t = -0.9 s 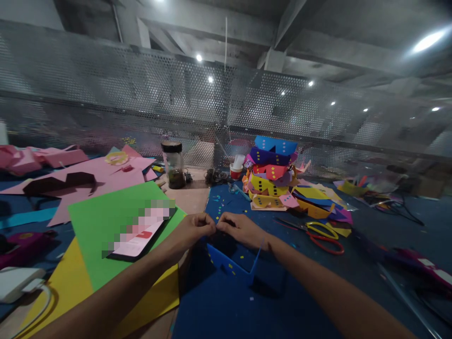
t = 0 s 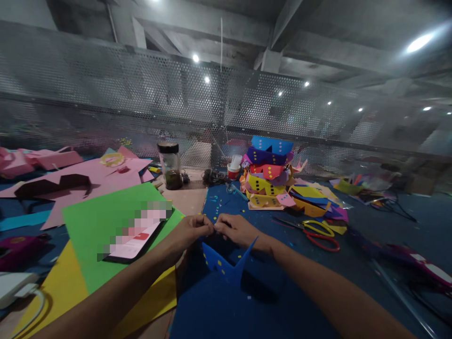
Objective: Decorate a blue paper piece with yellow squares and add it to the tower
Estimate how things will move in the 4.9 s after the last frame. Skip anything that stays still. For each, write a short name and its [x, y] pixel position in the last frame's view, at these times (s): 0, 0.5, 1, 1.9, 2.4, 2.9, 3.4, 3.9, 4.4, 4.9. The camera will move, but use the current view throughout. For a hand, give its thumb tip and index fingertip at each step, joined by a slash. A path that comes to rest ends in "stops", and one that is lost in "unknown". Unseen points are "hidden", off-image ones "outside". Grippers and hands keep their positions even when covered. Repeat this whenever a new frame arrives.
blue paper glasses with yellow squares: [223, 266] [223, 265] [224, 263] [222, 263] [222, 265] [226, 261] [225, 260] [229, 256] stops

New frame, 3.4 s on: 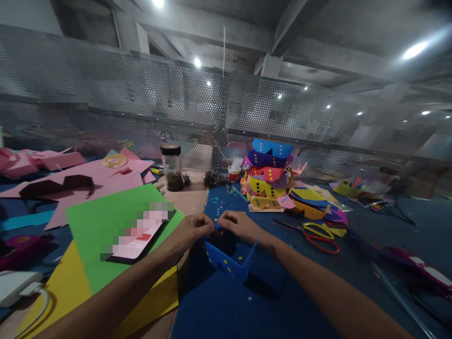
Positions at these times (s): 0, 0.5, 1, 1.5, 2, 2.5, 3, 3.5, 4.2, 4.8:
blue paper glasses with yellow squares: [226, 261] [230, 257] [231, 256] [229, 257] [227, 247] [223, 237] [221, 237] [218, 239] [219, 239] [221, 243]
left hand: [219, 228]/[213, 231] [219, 228]/[214, 232] [219, 229]/[215, 231] [217, 229]/[213, 231] [213, 222]/[210, 224] [209, 217]/[205, 221] [208, 214]/[206, 216] [207, 215]/[205, 213] [210, 216]/[208, 214] [210, 215]/[211, 214]
right hand: [218, 220]/[219, 228] [218, 222]/[219, 229] [217, 224]/[219, 230] [217, 221]/[220, 230] [231, 201]/[226, 213] [252, 200]/[244, 215] [252, 208]/[247, 216] [251, 213]/[246, 220] [249, 218]/[247, 220] [244, 225]/[243, 226]

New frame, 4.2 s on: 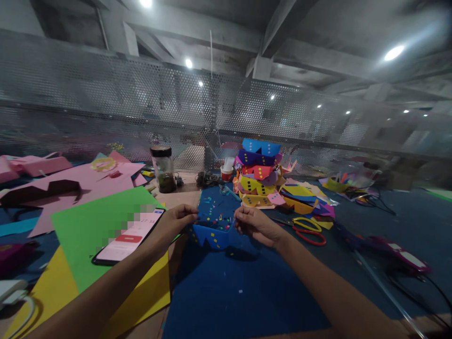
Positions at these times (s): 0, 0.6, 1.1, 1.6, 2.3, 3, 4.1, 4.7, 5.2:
blue paper glasses with yellow squares: [210, 236] [212, 240] [220, 239] [217, 230] [217, 233] [217, 234] [217, 232] stops
left hand: [201, 215]/[199, 213] [201, 214]/[202, 214] [223, 230]/[222, 226] [223, 229]/[226, 229] [223, 231]/[224, 231] [222, 234]/[223, 234] [222, 232]/[223, 232] stops
right hand: [238, 215]/[237, 217] [234, 222]/[233, 223] [231, 222]/[230, 223] [230, 223]/[230, 222] [230, 225]/[229, 226] [229, 228]/[225, 232] [231, 226]/[228, 229] [232, 220]/[228, 229] [229, 227]/[228, 229]

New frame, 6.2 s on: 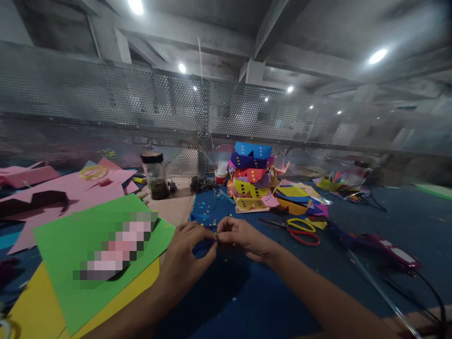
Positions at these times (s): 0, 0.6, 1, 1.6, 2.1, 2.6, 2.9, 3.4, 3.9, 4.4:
blue paper glasses with yellow squares: [199, 224] [202, 236] [203, 238] [199, 220] [192, 218] [197, 219] [201, 223] [200, 221] [206, 230] [204, 227]
left hand: [215, 242]/[216, 244] [212, 236]/[213, 236] [212, 238]/[215, 237] [211, 236]/[215, 235] [210, 237]/[213, 237] [208, 239]/[211, 238] [213, 239]/[214, 237] [210, 235]/[211, 236] [202, 224]/[212, 219] [184, 207]/[195, 207]
right hand: [219, 239]/[219, 233] [217, 236]/[215, 232] [218, 237]/[215, 232] [218, 235]/[215, 231] [219, 236]/[214, 234] [220, 236]/[214, 236] [221, 235]/[216, 234] [219, 233]/[218, 231] [221, 230]/[221, 230] [229, 219]/[230, 219]

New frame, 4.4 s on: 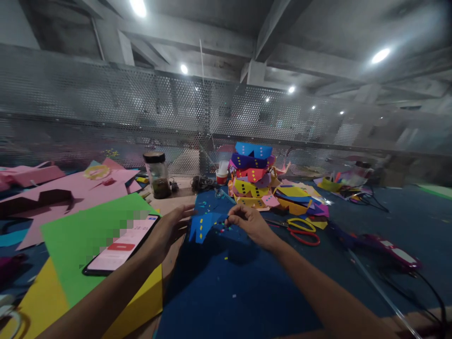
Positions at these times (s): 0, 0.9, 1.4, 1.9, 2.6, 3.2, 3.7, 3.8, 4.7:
blue paper glasses with yellow squares: [205, 225] [205, 221] [207, 219] [208, 222] [211, 226] [218, 236] [220, 240] stops
left hand: [185, 206]/[196, 206] [189, 211]/[195, 205] [190, 211]/[195, 205] [190, 213]/[197, 205] [192, 212]/[198, 206] [201, 220]/[208, 211] [203, 222]/[210, 214] [203, 222]/[210, 214] [203, 220]/[206, 217]
right hand: [229, 218]/[230, 218] [235, 215]/[235, 215] [237, 213]/[237, 212] [237, 214]/[236, 215] [237, 211]/[234, 216] [238, 222]/[235, 217] [239, 228]/[234, 218] [240, 228]/[233, 216] [240, 227]/[230, 218]

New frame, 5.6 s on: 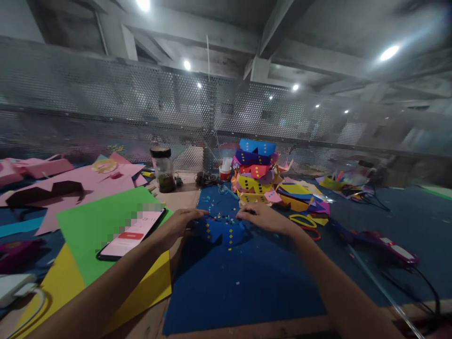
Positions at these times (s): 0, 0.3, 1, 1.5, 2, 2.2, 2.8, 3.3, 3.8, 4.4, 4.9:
blue paper glasses with yellow squares: [223, 233] [221, 233] [226, 233] [225, 236] [225, 236] [227, 236] [226, 236] [227, 235] [230, 228] [227, 224] [226, 231]
left hand: [206, 212]/[210, 212] [205, 213]/[210, 213] [208, 214]/[211, 218] [207, 219]/[208, 223] [208, 221]/[209, 223] [210, 221]/[210, 224] [210, 225]/[211, 224] [210, 222]/[209, 224] [209, 219]/[211, 216] [206, 209]/[210, 213] [207, 215]/[210, 212]
right hand: [239, 215]/[237, 220] [244, 229]/[238, 228] [247, 224]/[241, 225] [248, 219]/[243, 221] [247, 222]/[242, 224] [246, 222]/[241, 224] [245, 223]/[241, 226] [244, 225]/[241, 228] [248, 217]/[246, 222] [245, 218]/[247, 226] [243, 224]/[245, 231]

